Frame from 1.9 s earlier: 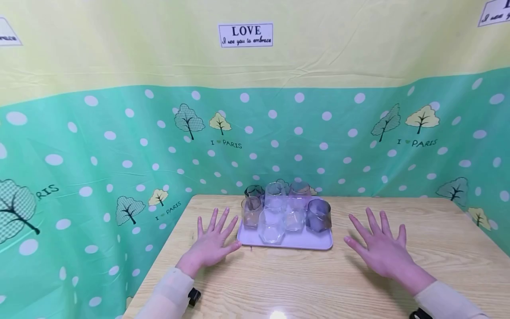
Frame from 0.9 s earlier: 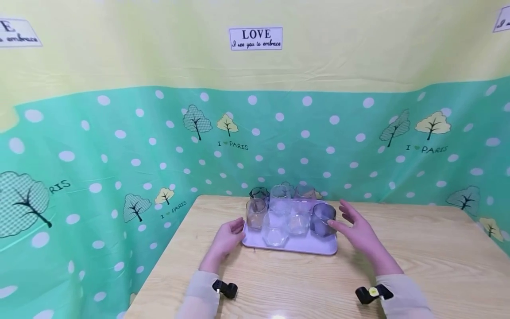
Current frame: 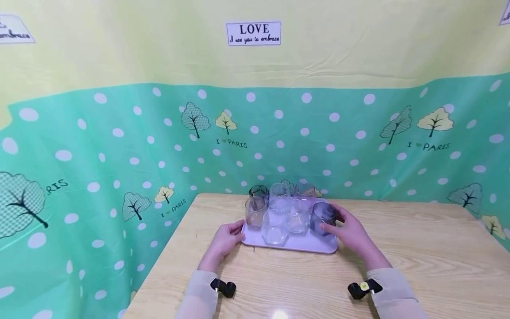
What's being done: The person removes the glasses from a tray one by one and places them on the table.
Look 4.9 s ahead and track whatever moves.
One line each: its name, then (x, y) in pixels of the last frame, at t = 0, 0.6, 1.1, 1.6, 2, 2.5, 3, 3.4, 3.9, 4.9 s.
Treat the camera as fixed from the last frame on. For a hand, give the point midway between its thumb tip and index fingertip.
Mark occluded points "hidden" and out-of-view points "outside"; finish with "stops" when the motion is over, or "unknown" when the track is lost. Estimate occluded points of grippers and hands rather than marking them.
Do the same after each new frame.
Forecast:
dark grey faceted glass: (323, 218) (323, 218) (323, 219) (323, 219) (323, 219) (324, 218) (342, 212) (359, 209) (352, 201) (346, 202)
right hand: (326, 215) (326, 216) (326, 216) (326, 216) (326, 216) (327, 215) (348, 208) (366, 206) (360, 197) (352, 197)

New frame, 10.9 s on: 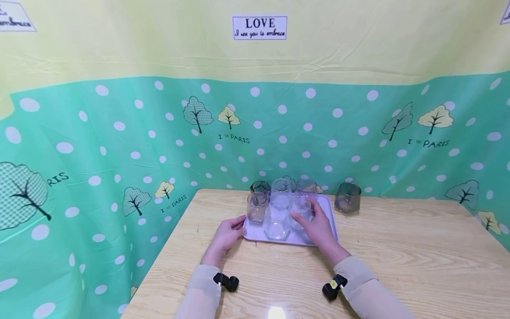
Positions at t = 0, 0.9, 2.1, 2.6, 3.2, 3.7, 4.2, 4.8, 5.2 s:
clear faceted glass: (300, 213) (311, 212) (365, 219) (381, 220) (383, 207) (378, 201) (375, 199) stops
right hand: (300, 206) (314, 204) (370, 211) (389, 211) (389, 196) (383, 192) (382, 191) unknown

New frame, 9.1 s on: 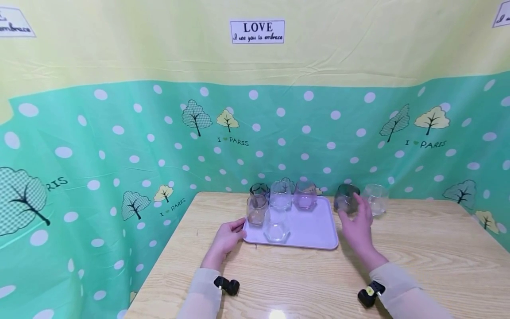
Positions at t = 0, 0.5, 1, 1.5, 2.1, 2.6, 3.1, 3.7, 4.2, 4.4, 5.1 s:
right hand: (348, 203) (339, 204) (334, 201) (323, 196) (309, 191) (307, 186) (305, 187) (305, 192) stops

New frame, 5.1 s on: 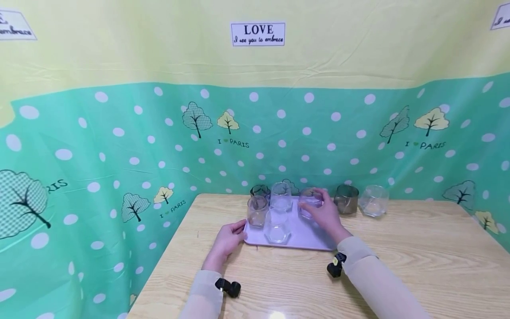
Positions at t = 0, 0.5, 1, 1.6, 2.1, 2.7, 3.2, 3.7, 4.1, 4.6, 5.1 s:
pink tinted faceted glass: (311, 204) (318, 210) (329, 215) (355, 221) (378, 224) (405, 218) (408, 209) (404, 205) stops
right hand: (308, 197) (318, 201) (330, 205) (356, 214) (383, 217) (412, 209) (416, 200) (412, 197) (412, 199) stops

